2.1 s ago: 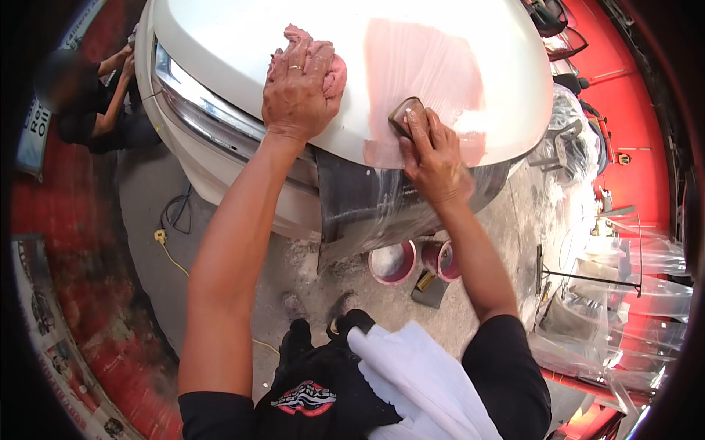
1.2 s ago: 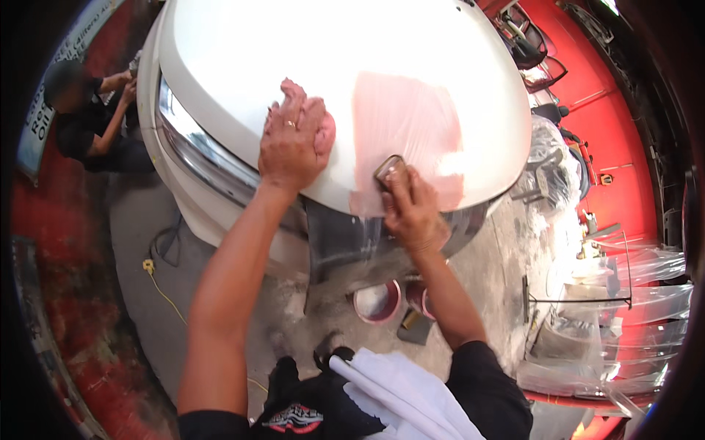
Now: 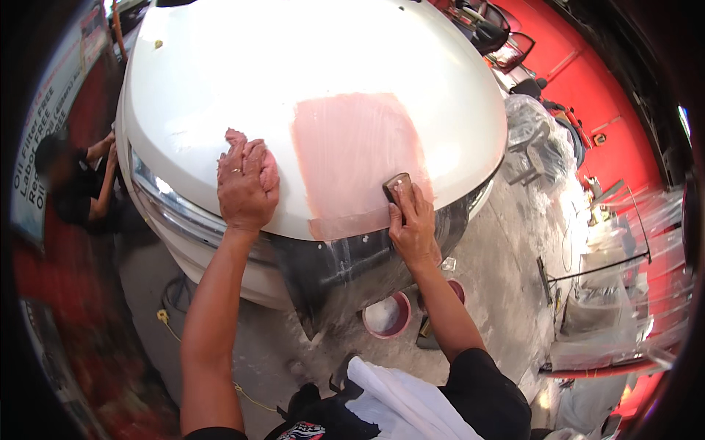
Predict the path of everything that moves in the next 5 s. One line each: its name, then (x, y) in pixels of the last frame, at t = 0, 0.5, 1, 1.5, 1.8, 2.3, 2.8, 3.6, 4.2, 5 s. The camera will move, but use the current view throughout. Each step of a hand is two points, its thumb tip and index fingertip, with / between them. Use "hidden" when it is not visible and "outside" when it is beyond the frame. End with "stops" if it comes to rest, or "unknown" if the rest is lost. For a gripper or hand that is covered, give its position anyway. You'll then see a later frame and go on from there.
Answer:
crumpled pink rag: (253, 163) (263, 155) (274, 153) (285, 154) (267, 157) (282, 159) (277, 162) (427, 114) (262, 161) (427, 151)
long dark sanding block: (403, 200) (366, 174) (347, 127) (371, 100) (362, 154) (416, 116) (409, 113) (414, 310) (437, 314) (460, 318)
left hand: (269, 169)/(263, 142) (279, 161)/(272, 134) (293, 165)/(284, 136) (304, 168)/(293, 137) (286, 169)/(276, 139) (299, 171)/(292, 141) (299, 175)/(283, 145) (435, 113)/(427, 99) (269, 150)/(251, 143) (391, 179)/(365, 148)
right hand: (398, 195)/(401, 170) (365, 170)/(359, 153) (342, 127)/(338, 113) (365, 97)/(363, 83) (364, 156)/(353, 140) (407, 119)/(406, 103) (396, 110)/(399, 99) (412, 316)/(412, 298) (438, 318)/(435, 309) (456, 321)/(457, 311)

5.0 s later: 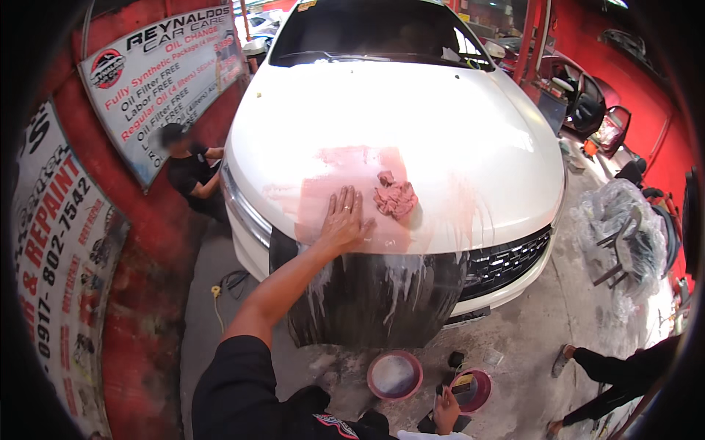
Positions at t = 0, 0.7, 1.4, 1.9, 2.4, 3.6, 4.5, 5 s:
crumpled pink rag: (394, 197) (394, 197) (394, 197) (381, 186) (382, 376) (391, 379) (315, 174) (324, 164)
long dark sanding block: (443, 399) (434, 432) outside (395, 439) (370, 410) (388, 398) (349, 236) (373, 206)
left hand: (373, 219)/(356, 190) (383, 149)/(369, 132) (363, 214)/(362, 194) (392, 194)/(399, 179) (381, 377)/(384, 369) (392, 385)/(393, 381) (316, 189)/(322, 168) (325, 174)/(330, 156)
right hand: (436, 400)/(445, 391) outside outside (404, 434)/(407, 431) (385, 394)/(380, 393) (399, 384)/(397, 379) (342, 242)/(349, 221) (361, 212)/(374, 194)

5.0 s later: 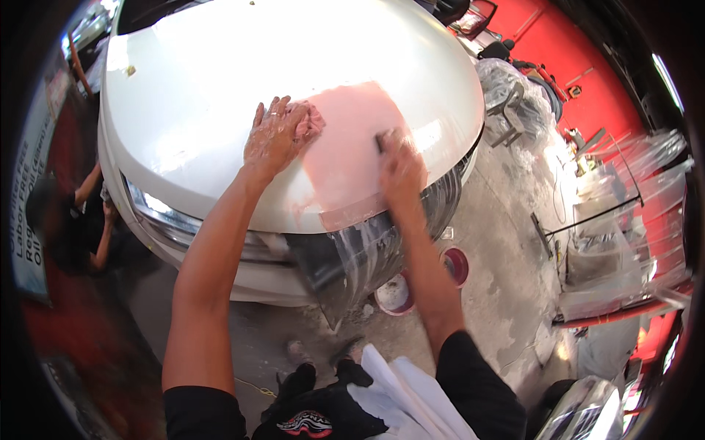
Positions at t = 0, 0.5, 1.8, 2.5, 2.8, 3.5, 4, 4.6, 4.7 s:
crumpled pink rag: (305, 122) (297, 122) (309, 120) (324, 116) (268, 121) (249, 137) (263, 133) stops
long dark sanding block: (390, 153) (360, 204) (408, 155) (392, 130) (361, 141) (312, 166) (318, 103) (317, 112) (318, 103)
left hand: (309, 135)/(304, 109) (301, 131)/(299, 108) (312, 132)/(311, 110) (318, 119)/(319, 102) (268, 134)/(265, 111) (258, 154)/(249, 131) (268, 147)/(261, 125) (260, 147)/(253, 126) (260, 148)/(253, 127)
right hand: (377, 164)/(383, 140) (357, 202)/(358, 177) (403, 162)/(407, 142) (387, 124)/(392, 105) (356, 138)/(358, 112) (313, 166)/(297, 149) (314, 105)/(307, 80) (312, 130)/(300, 107) (310, 125)/(300, 101)

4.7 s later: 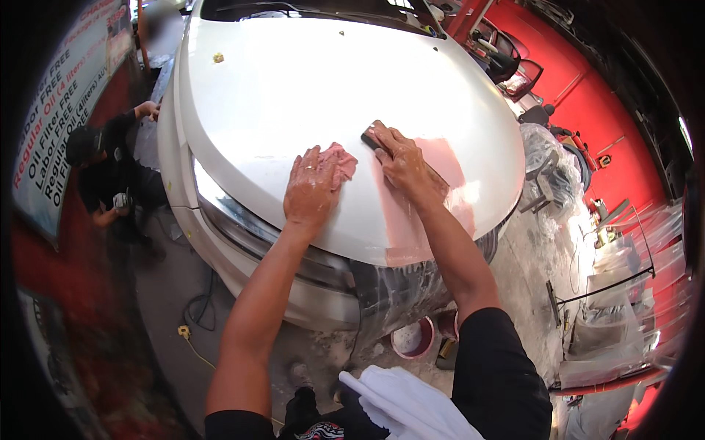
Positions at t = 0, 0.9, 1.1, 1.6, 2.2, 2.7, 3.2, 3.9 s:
crumpled pink rag: (336, 164) (334, 168) (447, 154) stops
long dark sanding block: (387, 148) (410, 171) (396, 221) (386, 213) (341, 189) (400, 185) (433, 205) (416, 201)
left hand: (329, 176)/(326, 155) (331, 184)/(315, 149) (367, 208)/(364, 184) (402, 197)/(386, 176) (355, 170)/(338, 152) (405, 192)/(396, 173) (433, 202)/(426, 184) (416, 203)/(411, 183)
right hand: (376, 167)/(371, 143) (400, 179)/(405, 157) (390, 200)/(392, 186) (443, 181)/(431, 174) (439, 142)/(437, 129) (437, 144)/(434, 132) stops

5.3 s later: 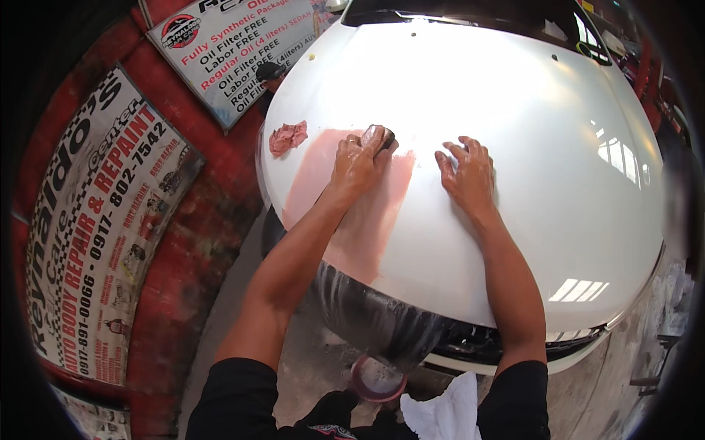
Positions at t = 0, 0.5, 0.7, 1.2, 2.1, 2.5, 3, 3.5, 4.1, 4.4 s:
long dark sanding block: (377, 151) (386, 208) (359, 148) (387, 211) (343, 186) (347, 196) (318, 161) (328, 201) (293, 195) (296, 184)
left hand: (382, 162)/(385, 137) (386, 205)/(394, 179) (373, 160)/(372, 132) (386, 207)/(389, 177) (343, 186)/(339, 161) (345, 191)/(340, 166) (329, 161)/(321, 139) (336, 211)/(325, 186) (311, 206)/(296, 186) (306, 181)/(293, 164)
right hand: (440, 157)/(446, 147) (449, 162)/(457, 150) (444, 164)/(452, 152) (449, 165)/(454, 154) (446, 172)/(454, 151) (487, 148)/(503, 132) (480, 147)/(496, 130) unknown

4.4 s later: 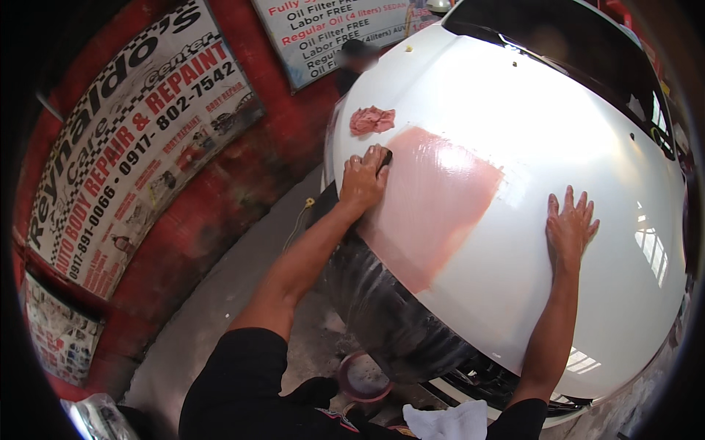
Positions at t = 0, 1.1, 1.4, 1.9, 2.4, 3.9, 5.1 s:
long dark sanding block: (376, 168) (436, 228) (446, 198) (430, 237) (414, 185) (449, 239) (436, 247)
left hand: (387, 170)/(379, 148) (437, 221)/(451, 194) (442, 210)/(449, 183) (428, 233)/(441, 204) (413, 185)/(418, 161) (446, 232)/(461, 210) (439, 229)/(447, 205)

